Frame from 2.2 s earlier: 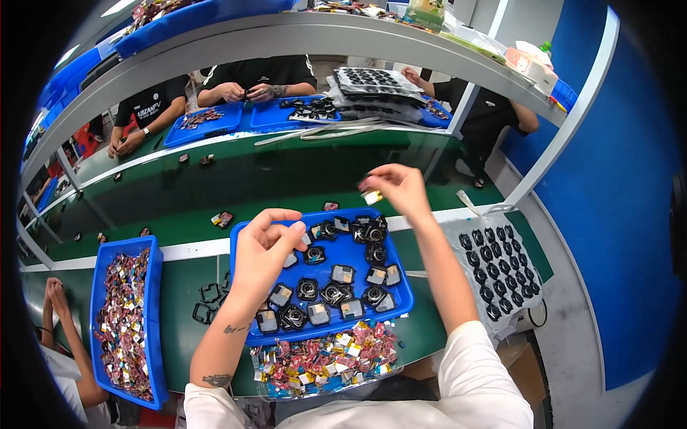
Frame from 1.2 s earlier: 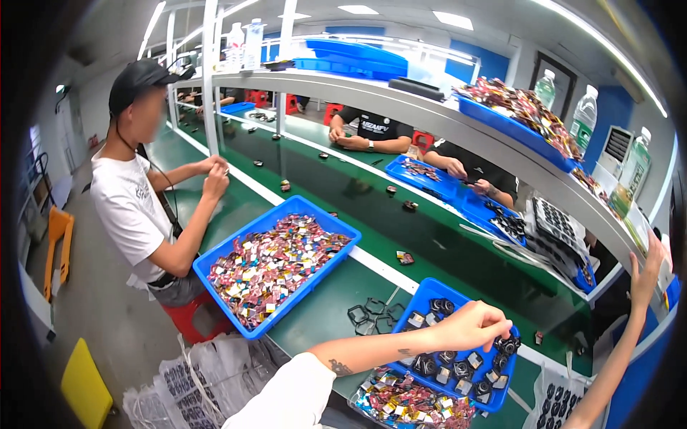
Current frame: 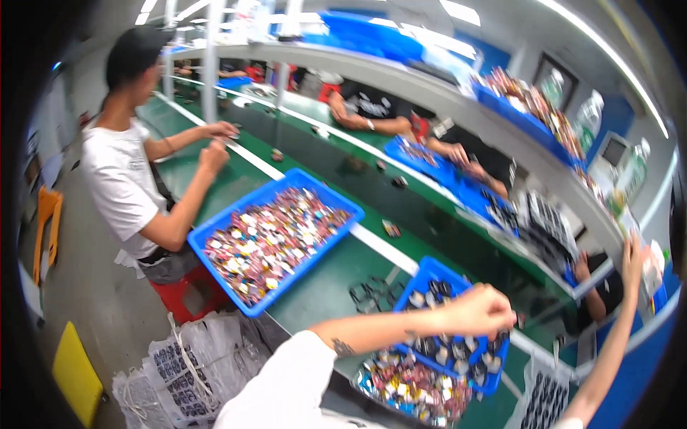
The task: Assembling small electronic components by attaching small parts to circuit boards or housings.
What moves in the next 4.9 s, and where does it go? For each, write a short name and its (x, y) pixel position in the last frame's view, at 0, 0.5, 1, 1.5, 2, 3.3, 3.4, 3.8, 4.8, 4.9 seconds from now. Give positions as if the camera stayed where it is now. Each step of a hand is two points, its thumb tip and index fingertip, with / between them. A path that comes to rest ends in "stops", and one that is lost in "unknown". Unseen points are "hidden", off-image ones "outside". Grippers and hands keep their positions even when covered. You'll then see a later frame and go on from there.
red circuit board with battery: hidden hidden hidden hidden hidden (490, 301) (489, 303) (478, 290) (473, 282) (474, 280)
left hand: (510, 314)/(503, 325) (485, 275)/(502, 265) (494, 288)/(501, 279) (494, 290)/(498, 286) (493, 282)/(495, 282) (480, 298)/(488, 285) (479, 299)/(486, 285) (486, 298)/(484, 294) (484, 292)/(479, 291) (486, 290)/(481, 290)
right hand: (626, 237)/(629, 230) (439, 347)/(439, 338) (422, 355)/(408, 348) (430, 350)/(429, 346) (409, 358)/(407, 353) (501, 297)/(498, 292) (500, 297)/(497, 293) (503, 291)/(497, 296) (471, 333)/(474, 329) (476, 322)/(480, 320)

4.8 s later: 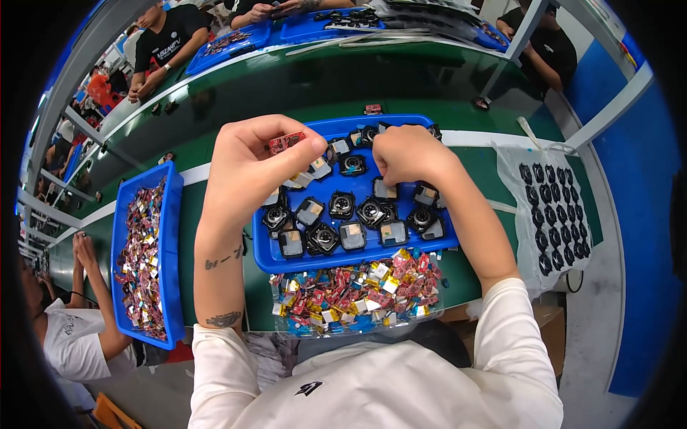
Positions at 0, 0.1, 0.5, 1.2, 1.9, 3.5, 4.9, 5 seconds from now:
red circuit board with battery: (287, 143) (284, 140) (279, 141) (279, 144) (324, 120) (397, 142) (481, 112) (481, 112)
black square housing: (384, 189) (372, 174) (330, 123) (323, 134) (337, 117) (397, 136) (481, 112) (481, 112)
red circuit board with battery: hidden hidden hidden hidden hidden hidden (362, 266) (364, 244)
left hand: (319, 143)/(317, 144) (320, 136)/(318, 139) (318, 125)/(316, 127) (315, 131)/(312, 130) (324, 131)/(317, 130) (338, 147)/(332, 109) (331, 147)/(336, 130) (334, 160)/(340, 147)
right hand: (394, 179)/(395, 173) (388, 165)/(391, 158) (341, 129)/(328, 116) (327, 138)/(314, 123) (349, 110)/(341, 102) (415, 139)/(408, 137) (370, 261)/(375, 252) (372, 224)/(380, 216)

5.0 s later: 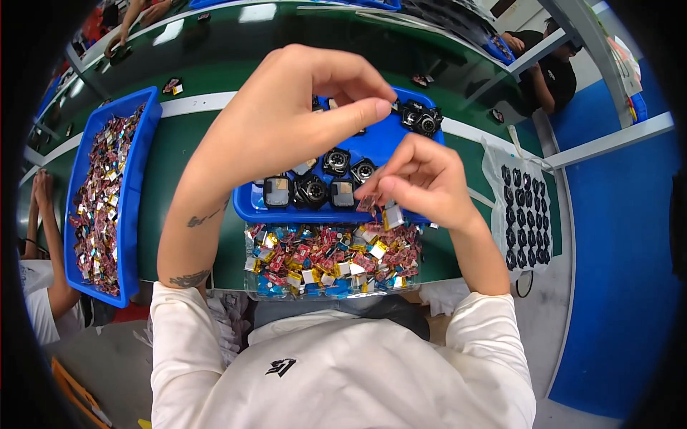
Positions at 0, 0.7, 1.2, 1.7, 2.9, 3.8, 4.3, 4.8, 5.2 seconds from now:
red circuit board with battery: (371, 202) (386, 80) (399, 69) (401, 63) (391, 66) (344, 77) (328, 63) (334, 72) (328, 68)
black square housing: (364, 171) (364, 171) (364, 171) (364, 171) (364, 171) (364, 171) (364, 171) (367, 164) (379, 86)
red circuit board with battery: (382, 217) (374, 117) (384, 107) (364, 75) (354, 152) stops
left hand: (378, 106)/(380, 97) (363, 99)/(360, 87) (368, 107)/(378, 90) (372, 86)/(364, 71) (387, 117)/(377, 78) (377, 82)/(368, 84) (365, 72)/(362, 71) (370, 80)/(365, 79) (363, 73)/(362, 71)
right hand: (384, 183)/(392, 177) (405, 68)/(402, 42) (418, 64)/(427, 55) (415, 69)/(421, 52) (417, 69)/(426, 57) (408, 80)/(404, 60) (391, 106)/(391, 96) (363, 181)/(372, 153) (369, 97)/(381, 75)

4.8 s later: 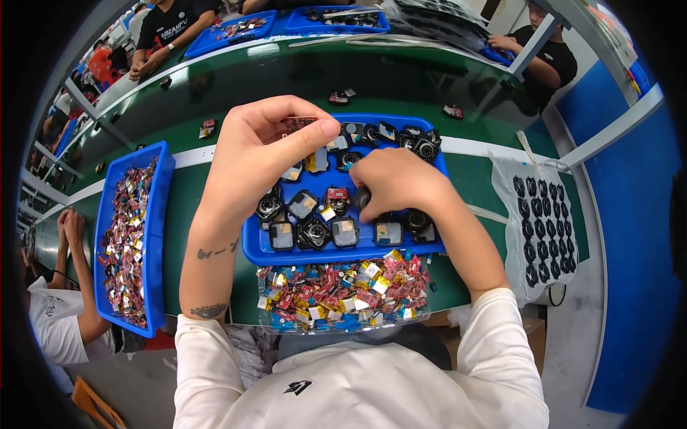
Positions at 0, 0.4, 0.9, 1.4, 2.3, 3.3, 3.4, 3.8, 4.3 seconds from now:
red circuit board with battery: (299, 124) (294, 121) (300, 128) (301, 128) (300, 126) (350, 118) (354, 121) (352, 115) (359, 118)
black square housing: (364, 199) (351, 127) (358, 123) (351, 123) (349, 126) (364, 114) (372, 118) stops
right hand: (365, 216)/(372, 186) (347, 138)/(357, 113) (357, 116)/(352, 96) (353, 123)/(350, 102) (346, 123)/(346, 104) (364, 107)/(356, 94) (364, 110)/(358, 98) (362, 117)/(358, 99) (374, 115)/(372, 105)

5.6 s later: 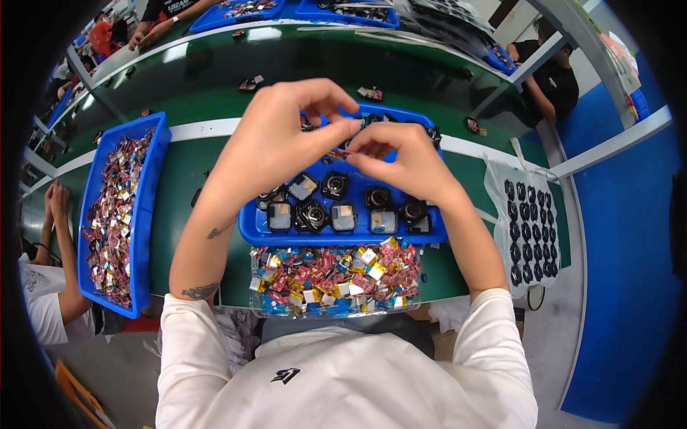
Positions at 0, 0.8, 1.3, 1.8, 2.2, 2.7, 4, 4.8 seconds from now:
red circuit board with battery: (339, 154) (382, 114) (381, 94) (359, 121) (372, 127) (344, 110) (328, 115) (370, 104)
black square housing: (335, 184) (335, 184) (335, 184) (335, 184) (335, 184) (335, 184) (366, 117) (376, 109)
left hand: (349, 124)/(347, 111) (359, 126)/(343, 114) (352, 122)/(372, 94) (362, 131)/(356, 124) (378, 143)/(375, 139) (356, 121)/(356, 117) (344, 114)/(338, 109) (341, 107)/(334, 103)
right hand: (357, 160)/(355, 152) (386, 110)/(380, 105) (387, 114)/(389, 110) (391, 125)/(393, 123) (402, 141)/(399, 147) (384, 144)/(379, 135) (354, 128)/(342, 105) (376, 104)/(363, 91)

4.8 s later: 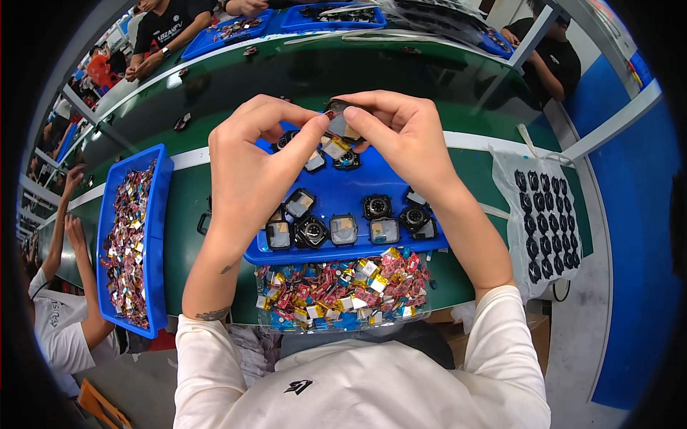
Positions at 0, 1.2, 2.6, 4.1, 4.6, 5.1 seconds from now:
red circuit board with battery: (330, 118) (483, 110) hidden (540, 123) stops
black square housing: (343, 120) (482, 110) hidden (540, 123) stops
red circuit board with battery: hidden hidden (361, 181) (298, 135) (289, 130) (224, 112)
left hand: (314, 122)/(307, 119) (302, 100)/(300, 107) (333, 176)/(344, 161) (332, 137)/(336, 135) (326, 123)/(327, 129) (258, 103)/(270, 107)
right hand: (350, 113)/(336, 101) (479, 101)/(484, 110) (372, 178)/(373, 143) (347, 118)/(347, 130) (350, 118)/(347, 121) (337, 158)/(332, 156)

